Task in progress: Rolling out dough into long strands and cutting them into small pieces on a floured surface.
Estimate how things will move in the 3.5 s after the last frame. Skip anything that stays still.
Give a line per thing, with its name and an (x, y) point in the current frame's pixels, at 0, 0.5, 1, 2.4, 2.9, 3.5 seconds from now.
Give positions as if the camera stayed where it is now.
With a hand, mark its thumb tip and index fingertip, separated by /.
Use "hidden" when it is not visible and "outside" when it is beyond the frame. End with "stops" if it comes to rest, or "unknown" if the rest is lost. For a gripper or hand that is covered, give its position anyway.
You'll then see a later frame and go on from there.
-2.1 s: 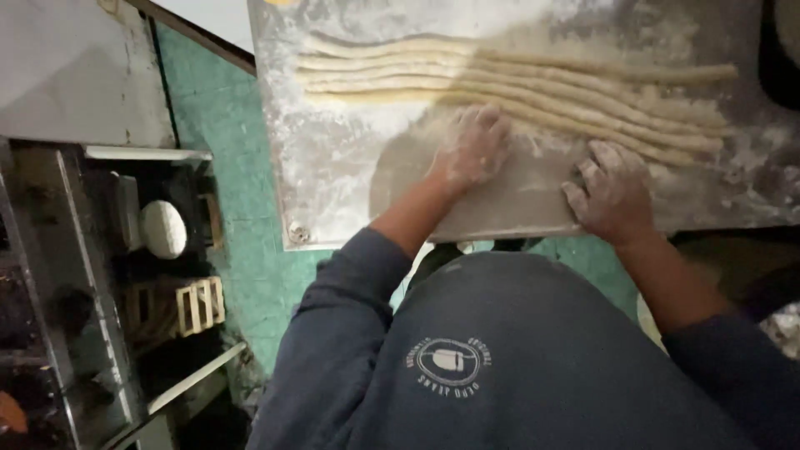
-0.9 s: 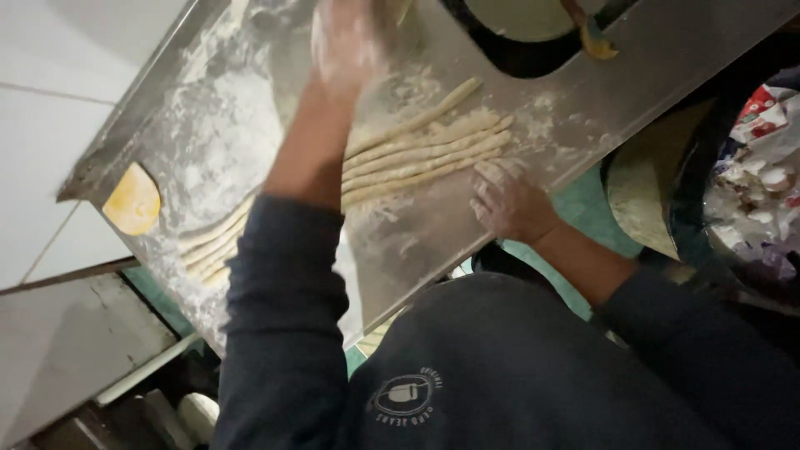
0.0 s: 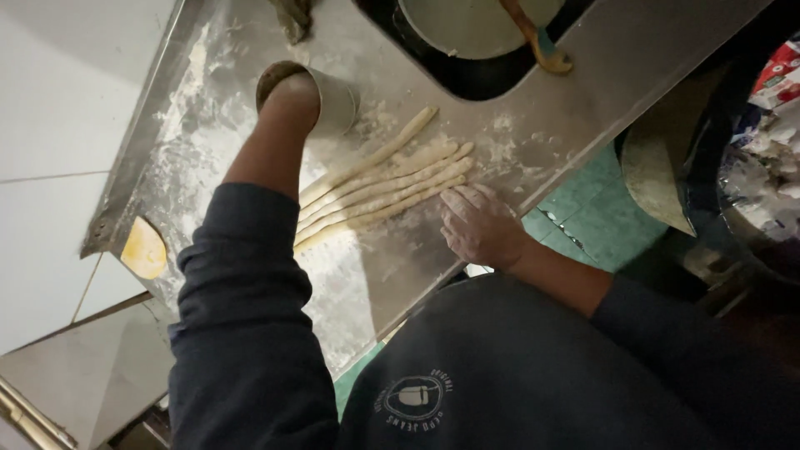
flour cup: (312, 103) (305, 122) (305, 122) (302, 117) (309, 322) (324, 342)
left hand: (352, 52)/(355, 38) (321, 132)/(318, 123) (160, 292)/(160, 287) (300, 286)/(296, 273) (312, 307)/(311, 289) (359, 334)/(365, 310)
right hand: (444, 235)/(443, 210) (446, 236)/(444, 213) (449, 228)/(443, 205) (321, 136)/(315, 98) (351, 339)/(294, 294) (341, 356)/(298, 336)

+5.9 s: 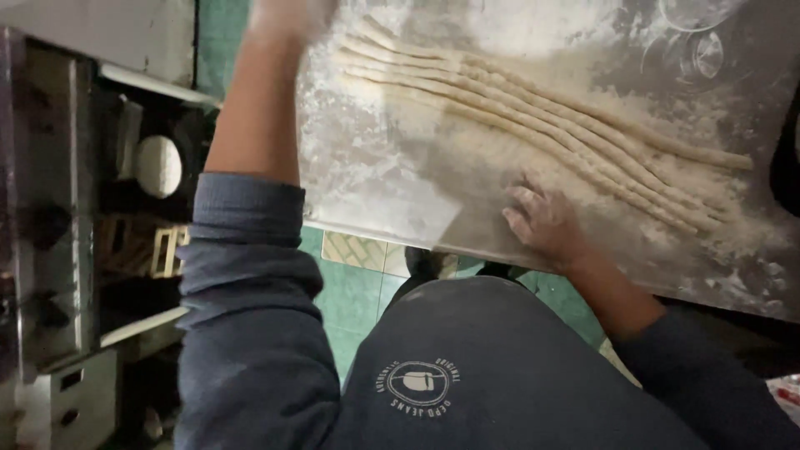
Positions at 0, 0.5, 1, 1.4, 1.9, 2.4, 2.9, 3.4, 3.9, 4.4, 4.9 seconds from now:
yellow plastic dough scraper: outside outside outside outside (364, 111) (289, 50) (321, 17) (366, 16) (348, 14) (349, 12) (346, 20)
bunch of long dough strands: (538, 115) (538, 115) (538, 115) (538, 115) (538, 115) (535, 103) (518, 106) (522, 100) (522, 109) stops
right hand: (509, 216)/(512, 191) (495, 197)/(517, 180) (495, 197)/(511, 178) (501, 185)/(518, 173) (388, 109)/(387, 101) (359, 81)/(367, 29) (369, 72)/(368, 31) (365, 53)/(362, 30) (385, 75)/(377, 38) (373, 76)/(378, 26) (379, 69)/(378, 29)

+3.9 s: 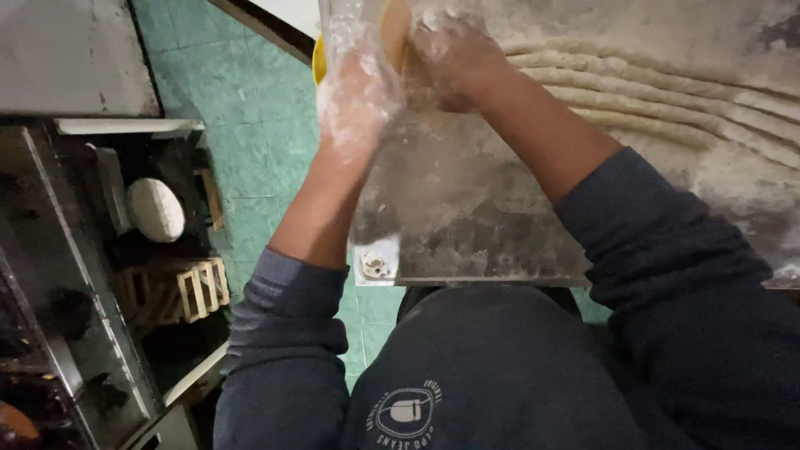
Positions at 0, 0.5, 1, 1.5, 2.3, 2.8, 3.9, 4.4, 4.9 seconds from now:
yellow plastic dough scraper: (394, 32) (390, 27) (395, 43) (394, 22) (419, 43) (433, 33) (463, 44) (481, 7) outside
bunch of long dough strands: (612, 87) (609, 89) (610, 85) (614, 83) (627, 92) (635, 98) (657, 97) (666, 101) (680, 100)
left hand: (381, 64)/(365, 28) (378, 45)/(364, 9) (381, 73)/(372, 49) (382, 31)/(379, 19) (407, 71)/(401, 46) (420, 63)/(409, 42) (446, 60)/(446, 23) (464, 48)/(454, 15) (476, 20)/outside
right hand: (439, 91)/(420, 46) (424, 96)/(419, 31) (431, 85)/(421, 35) (445, 86)/(423, 37) (427, 86)/(440, 48) (448, 73)/(447, 40) (482, 66)/(473, 42) (491, 65)/(493, 45) (513, 62)/(502, 38)

